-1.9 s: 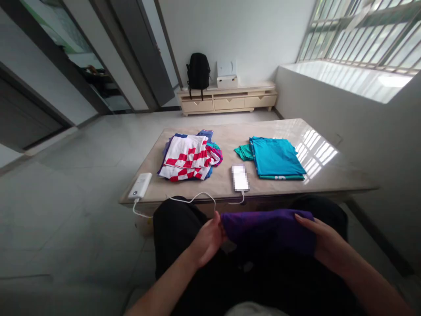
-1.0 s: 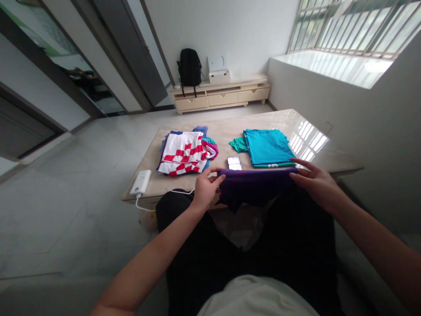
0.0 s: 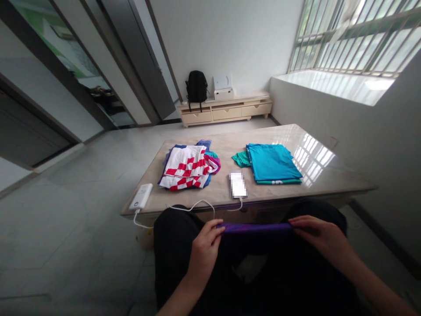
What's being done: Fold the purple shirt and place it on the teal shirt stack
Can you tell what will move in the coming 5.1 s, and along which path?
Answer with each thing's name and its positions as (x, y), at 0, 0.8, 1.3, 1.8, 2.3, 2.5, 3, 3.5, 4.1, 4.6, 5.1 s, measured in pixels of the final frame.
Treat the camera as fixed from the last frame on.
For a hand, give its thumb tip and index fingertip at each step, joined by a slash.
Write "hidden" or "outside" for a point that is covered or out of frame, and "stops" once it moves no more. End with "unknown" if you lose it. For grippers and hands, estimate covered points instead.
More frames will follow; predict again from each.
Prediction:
purple shirt: (255, 235) (248, 235) (256, 228) (272, 119) (274, 134) (272, 160) stops
red and white checkered jersey: (185, 167) (185, 167) (185, 167) (185, 167) (185, 167) (185, 167) (185, 167) (183, 165) (188, 166) (214, 238) (244, 255)
left hand: (219, 232)/(227, 230) (210, 233)/(219, 231) (213, 222)/(219, 225) (238, 69)/(232, 74) (257, 150)/(257, 152) (260, 178)/(258, 178) (213, 169)/(211, 167) (194, 172)/(190, 167) (186, 157)/(186, 155) (292, 236)/(306, 235) (281, 288)/(278, 287)
right hand: (295, 230)/(290, 227) (283, 229)/(277, 230) (298, 216)/(293, 215) (327, 52)/(325, 54) (313, 144)/(309, 143) (307, 177)/(302, 177) (302, 185)/(300, 185) (288, 183)/(286, 183) (273, 182)/(272, 181) (237, 266)/(224, 249) (238, 236)/(236, 238)

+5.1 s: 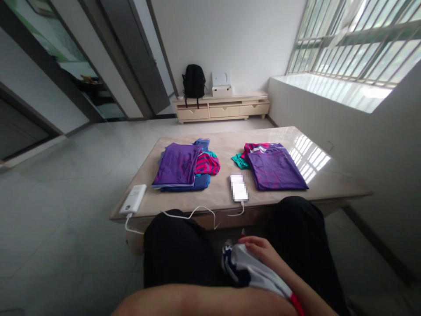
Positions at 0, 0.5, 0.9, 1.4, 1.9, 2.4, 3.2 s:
red and white checkered jersey: (253, 270) (239, 265) (231, 263) (234, 253) (258, 247) (259, 244) (268, 254)
left hand: (297, 310)/(291, 306) (213, 240)/(211, 248) (211, 238)/(211, 244) (185, 230)/(181, 224) (205, 235)/(210, 225) (199, 228)/(202, 236) (210, 247)/(210, 252)
right hand: (243, 246)/(239, 246) (256, 237)/(256, 246) (256, 263)/(248, 239) (277, 245)/(268, 246) (300, 226)/(295, 227) (317, 222)/(309, 219) (342, 222)/(333, 214)

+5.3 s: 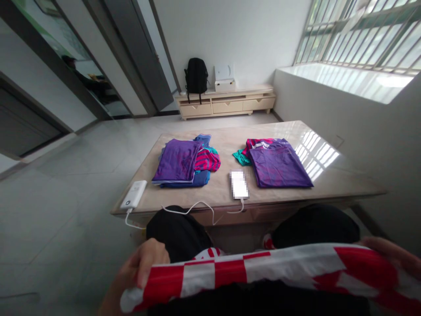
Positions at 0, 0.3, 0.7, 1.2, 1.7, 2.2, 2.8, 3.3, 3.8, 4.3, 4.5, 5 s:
red and white checkered jersey: hidden (265, 276) (259, 251) (256, 244) (251, 247) (254, 249) (255, 259) (252, 252) (261, 264) (251, 269) (251, 266) (245, 264)

